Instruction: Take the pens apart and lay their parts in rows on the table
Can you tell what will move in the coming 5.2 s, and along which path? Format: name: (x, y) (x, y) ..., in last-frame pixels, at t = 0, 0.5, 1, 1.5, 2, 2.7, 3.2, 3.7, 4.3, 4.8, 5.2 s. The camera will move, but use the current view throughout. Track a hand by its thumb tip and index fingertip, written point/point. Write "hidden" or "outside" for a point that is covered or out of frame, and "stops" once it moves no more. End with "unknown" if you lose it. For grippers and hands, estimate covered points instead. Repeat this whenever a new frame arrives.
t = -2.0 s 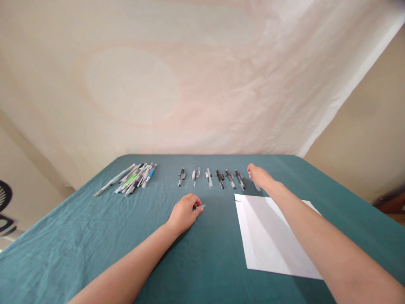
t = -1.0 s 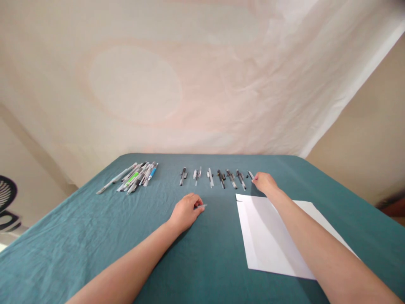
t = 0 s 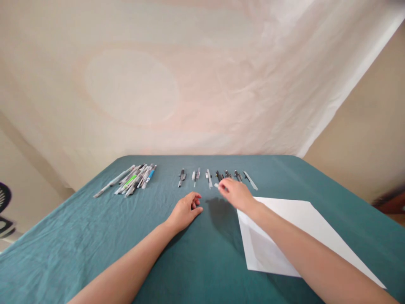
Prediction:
clear pen cap: (217, 186) (257, 177) (253, 176) stops
translucent pen barrel: hidden hidden hidden hidden hidden (143, 164) (218, 205) (225, 208) (228, 215) (214, 203) (217, 225)
left hand: (201, 209)/(203, 199) (201, 210)/(204, 202) (201, 209)/(204, 203) (196, 204)/(199, 203) (126, 178)/(124, 179) (145, 168)/(141, 169) (212, 210)/(212, 212) (209, 212)/(208, 216) (207, 213)/(205, 220) (202, 205)/(204, 198) (206, 204)/(211, 204)
right hand: (222, 187)/(223, 188) (260, 176)/(258, 176) (256, 176)/(258, 179) (247, 170)/(245, 172) (231, 203)/(226, 203) (231, 202)/(227, 202) (232, 207)/(231, 208) (214, 215)/(214, 218) (211, 215)/(213, 219) (218, 202)/(212, 205) (211, 211)/(204, 220)

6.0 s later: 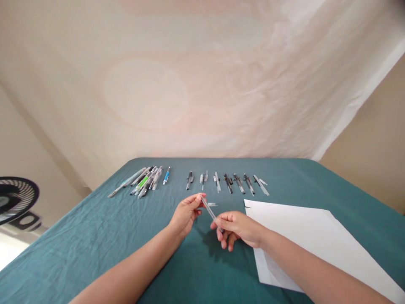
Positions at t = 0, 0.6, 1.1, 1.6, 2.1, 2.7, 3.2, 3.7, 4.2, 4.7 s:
translucent pen barrel: (212, 215) (208, 206) (206, 203) (206, 203) (206, 202) (206, 202) (206, 203) (205, 203) (199, 198) (199, 198)
right hand: (217, 222)/(214, 229) (220, 221)/(220, 229) (218, 219)/(219, 222) (221, 212)/(219, 222) (221, 213)/(220, 220) (222, 211)/(220, 219) (220, 218)/(221, 219) (220, 215)/(217, 221) (222, 219)/(222, 222) (222, 212)/(219, 214)

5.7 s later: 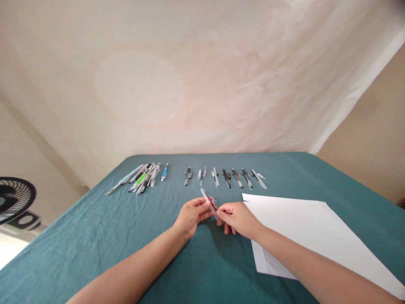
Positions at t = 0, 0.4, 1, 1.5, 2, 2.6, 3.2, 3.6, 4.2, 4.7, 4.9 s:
translucent pen barrel: (210, 203) (209, 202) (281, 175) (276, 178) (272, 177) (269, 177) (267, 176) (269, 176) (272, 179) stops
clear pen cap: (212, 199) (212, 199) (211, 199) (212, 199) (211, 199) (210, 199) (209, 199) (210, 199) (211, 198) (272, 168) (279, 177)
thin ink refill: (213, 204) (209, 199) (281, 173) hidden hidden hidden hidden hidden hidden hidden hidden
left hand: (211, 202)/(212, 200) (212, 202)/(213, 201) (209, 205)/(210, 202) (209, 206)/(211, 204) (209, 206)/(211, 204) (209, 205)/(210, 204) (204, 201)/(207, 201) (204, 202)/(207, 201) (200, 198)/(203, 196) (202, 200)/(205, 199) (204, 200)/(205, 199)
right hand: (217, 213)/(217, 221) (214, 217)/(215, 225) (283, 182)/(284, 186) (279, 182)/(280, 184) (274, 181)/(276, 182) unknown

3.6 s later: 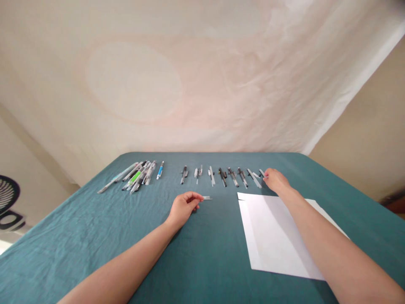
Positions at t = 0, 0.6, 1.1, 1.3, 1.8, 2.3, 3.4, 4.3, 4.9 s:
clear pen cap: (206, 198) (207, 197) (267, 168) (273, 176) (269, 175) hidden (267, 176) stops
left hand: (200, 201)/(203, 200) (197, 197)/(199, 194) (199, 199)/(201, 198) (200, 198)/(201, 198) (201, 199)/(202, 198) (201, 199)/(202, 199) (200, 200)/(202, 199) (147, 178)/(147, 179) (151, 174)/(149, 176)
right hand: (264, 178)/(266, 176) (208, 201)/(208, 197) (261, 170)/(262, 168) (273, 175)/(275, 174) (270, 174)/(273, 179) (259, 176)/(258, 176) (273, 174)/(267, 171) (214, 205)/(207, 206) (214, 204)/(207, 204)

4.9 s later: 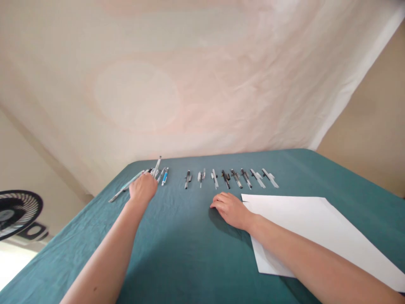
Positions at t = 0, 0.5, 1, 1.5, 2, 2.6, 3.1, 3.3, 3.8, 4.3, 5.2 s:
translucent pen barrel: (156, 167) (224, 205) (225, 208) (227, 208) (230, 205) (230, 205) (222, 213) (219, 216) (199, 198) (198, 196) (197, 194)
clear pen cap: hidden hidden hidden (208, 210) (182, 202) (181, 211) hidden hidden hidden hidden hidden
left hand: (157, 180)/(155, 183) (210, 207)/(209, 216) (210, 210)/(211, 217) (209, 208)/(210, 215) (184, 204)/(187, 201) (183, 215)/(183, 211) (209, 202)/(213, 196) (207, 200)/(212, 198) (186, 186)/(191, 185) (197, 193)/(200, 190) (195, 193)/(197, 191)
right hand: (218, 207)/(212, 208) (214, 210)/(211, 210) (215, 214)/(216, 214) (214, 212)/(216, 212) (214, 209)/(215, 207) (214, 209)/(213, 206) (213, 200)/(209, 208) (212, 203)/(208, 211) (213, 208)/(209, 218) (213, 211)/(211, 218) (213, 205)/(211, 211)

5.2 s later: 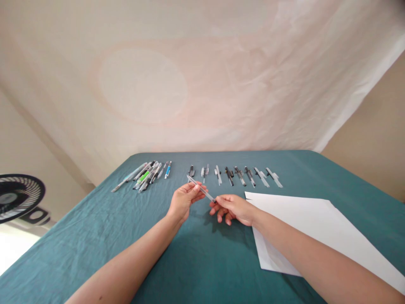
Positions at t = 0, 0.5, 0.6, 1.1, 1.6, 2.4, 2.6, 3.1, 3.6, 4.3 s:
translucent pen barrel: (201, 188) (201, 188) (201, 189) (202, 188) (202, 190) (202, 191) (202, 191) (179, 178) (201, 194) (191, 202)
thin ink refill: hidden hidden hidden hidden hidden hidden hidden (203, 196) (207, 200) (193, 202)
left hand: (200, 187)/(201, 185) (200, 188)/(202, 186) (200, 188)/(202, 185) (200, 187)/(202, 186) (201, 189)/(204, 187) (201, 188)/(203, 187) (201, 188)/(203, 186) (179, 176)/(180, 175) (202, 188)/(204, 191) (199, 194)/(196, 200)
right hand: (217, 200)/(214, 206) (216, 203)/(216, 206) (216, 201)/(214, 207) (216, 203)/(216, 206) (215, 207)/(214, 211) (215, 205)/(215, 210) (215, 204)/(213, 209) (215, 210)/(216, 212) (213, 212)/(215, 214) (211, 215)/(213, 216)

